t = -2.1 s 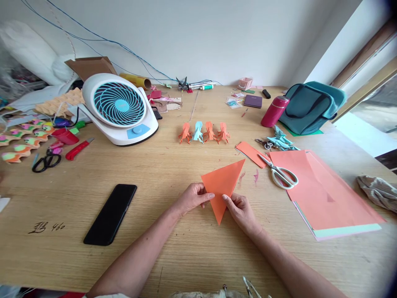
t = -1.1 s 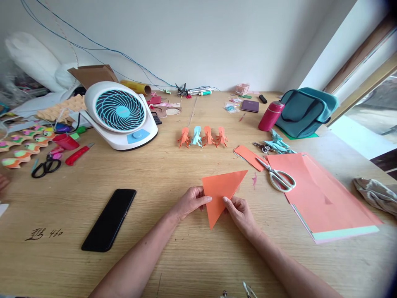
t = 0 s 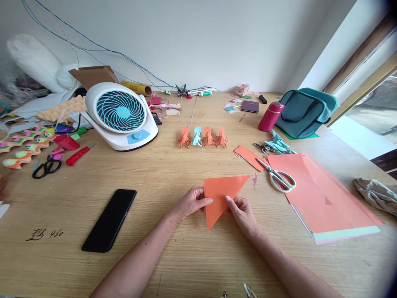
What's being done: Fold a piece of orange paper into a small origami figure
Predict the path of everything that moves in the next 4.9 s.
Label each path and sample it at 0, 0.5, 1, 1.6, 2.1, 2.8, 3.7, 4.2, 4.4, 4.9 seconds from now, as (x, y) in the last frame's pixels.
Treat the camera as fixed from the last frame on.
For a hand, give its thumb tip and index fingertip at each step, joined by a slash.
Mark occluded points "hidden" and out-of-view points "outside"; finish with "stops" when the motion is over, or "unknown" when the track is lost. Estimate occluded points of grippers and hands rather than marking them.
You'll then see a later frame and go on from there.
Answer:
orange folded origami paper: (220, 194) (222, 193) (219, 188) (214, 190) (214, 202) (219, 193) (216, 195) (216, 194) (217, 194) (218, 197)
left hand: (216, 200)/(216, 200) (215, 197)/(208, 202) (211, 190)/(202, 196) (210, 188)/(209, 183) (210, 190)/(213, 187) (204, 181)/(209, 182) (214, 191)/(209, 182) (214, 192)/(211, 187) (216, 194)/(212, 191) (214, 194)/(214, 194)
right hand: (226, 197)/(227, 213) (231, 193)/(229, 211) (234, 191)/(234, 205) (230, 192)/(230, 184) (232, 197)/(229, 196) (225, 203)/(223, 201) (222, 206)/(217, 205) (219, 209)/(215, 204) (220, 209)/(215, 205) (224, 208)/(217, 205)

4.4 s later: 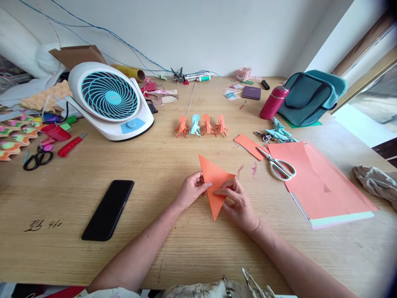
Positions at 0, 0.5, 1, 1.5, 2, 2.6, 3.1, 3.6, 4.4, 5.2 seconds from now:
orange folded origami paper: (216, 184) (217, 186) (217, 190) (217, 189) (217, 188) (217, 187) (217, 187) (215, 189) (217, 186) (214, 193)
left hand: (215, 183)/(211, 181) (213, 184)/(213, 184) (212, 189)/(208, 192) (211, 189)/(210, 192) (212, 189)/(210, 191) (212, 190)/(209, 190) (214, 187)/(209, 189) (215, 190)/(209, 189) (214, 191)/(210, 190) (207, 183)/(207, 181)
right hand: (219, 198)/(214, 195) (223, 197)/(216, 195) (225, 199)/(216, 200) (224, 199)/(214, 200) (223, 198)/(215, 200) (223, 197)/(216, 199) (222, 199)/(214, 200) (221, 200)/(213, 202) (223, 197)/(214, 198) (216, 204)/(211, 204)

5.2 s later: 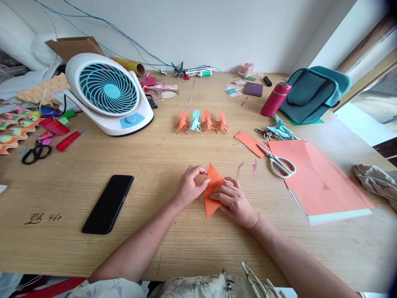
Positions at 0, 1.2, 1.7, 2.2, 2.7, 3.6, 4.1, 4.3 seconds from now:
left hand: (207, 179)/(207, 177) (212, 184)/(219, 173) (214, 181)/(219, 177) (214, 180)/(219, 179) (214, 181)/(219, 182) stops
right hand: (216, 199)/(210, 199) (216, 190)/(229, 198) (216, 190)/(230, 198) (216, 190)/(229, 199) (216, 190)/(229, 199) (215, 190)/(229, 199) (216, 191)/(227, 198) (216, 191)/(223, 192)

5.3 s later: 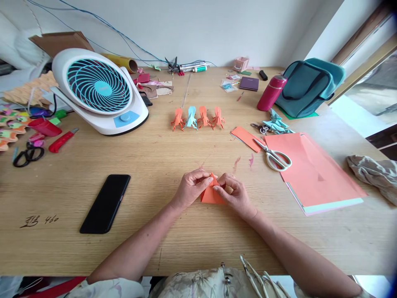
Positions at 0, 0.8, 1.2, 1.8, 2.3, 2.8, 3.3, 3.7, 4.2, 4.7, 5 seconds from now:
orange folded origami paper: (212, 193) (214, 200) (215, 206) (217, 205) (217, 202) (219, 198) (218, 186) (212, 179) (216, 181) (225, 168) (221, 171)
left hand: (212, 179)/(216, 182) (213, 182)/(209, 188) (217, 187)/(212, 192) (217, 187)/(212, 192) (215, 185)/(211, 190) (215, 185)/(212, 190) (215, 186)/(218, 187) (208, 181)/(212, 182) (211, 186)/(214, 189) (218, 180)/(215, 182) (214, 175)/(213, 184)
right hand: (214, 186)/(218, 192) (215, 187)/(216, 189) (218, 184)/(219, 187) (221, 180)/(224, 186) (221, 180)/(222, 183) (223, 178)/(227, 184) (226, 190)/(226, 192) (232, 181)/(228, 184) (218, 189)/(218, 198) (218, 186)/(219, 188) (219, 185)/(218, 191)

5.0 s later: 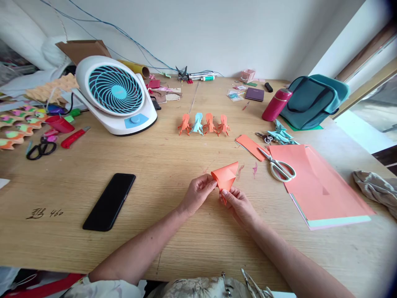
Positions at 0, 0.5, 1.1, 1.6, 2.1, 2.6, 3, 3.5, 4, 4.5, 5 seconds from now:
orange folded origami paper: (225, 176) (220, 179) (222, 180) (222, 181) (223, 182) (225, 182) (224, 182) (224, 180) (224, 179) (227, 186) (229, 185)
left hand: (219, 181)/(217, 189) (207, 178)/(208, 183) (208, 177)/(210, 181) (207, 176)/(208, 182) (208, 176)/(209, 183) (208, 177)/(210, 182) (209, 178)/(210, 183) (208, 181)/(212, 182) (221, 187)/(217, 189) (224, 190)/(217, 191) (222, 187)/(213, 192)
right hand: (223, 190)/(221, 197) (218, 194)/(221, 203) stops

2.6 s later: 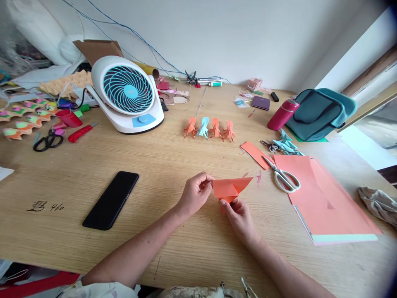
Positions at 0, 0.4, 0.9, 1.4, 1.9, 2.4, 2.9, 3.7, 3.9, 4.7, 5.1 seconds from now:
orange folded origami paper: (230, 189) (229, 188) (229, 186) (229, 185) (232, 192) (234, 192) (234, 193) (235, 196) stops
left hand: (214, 182)/(215, 187) (214, 183)/(215, 188) (213, 186)/(217, 187) (226, 193)/(221, 195) (229, 197)/(221, 197) (227, 194)/(218, 198) (225, 192)/(216, 198) (225, 191)/(220, 196) (225, 190)/(220, 195) (224, 189)/(218, 194) (223, 188)/(217, 193)

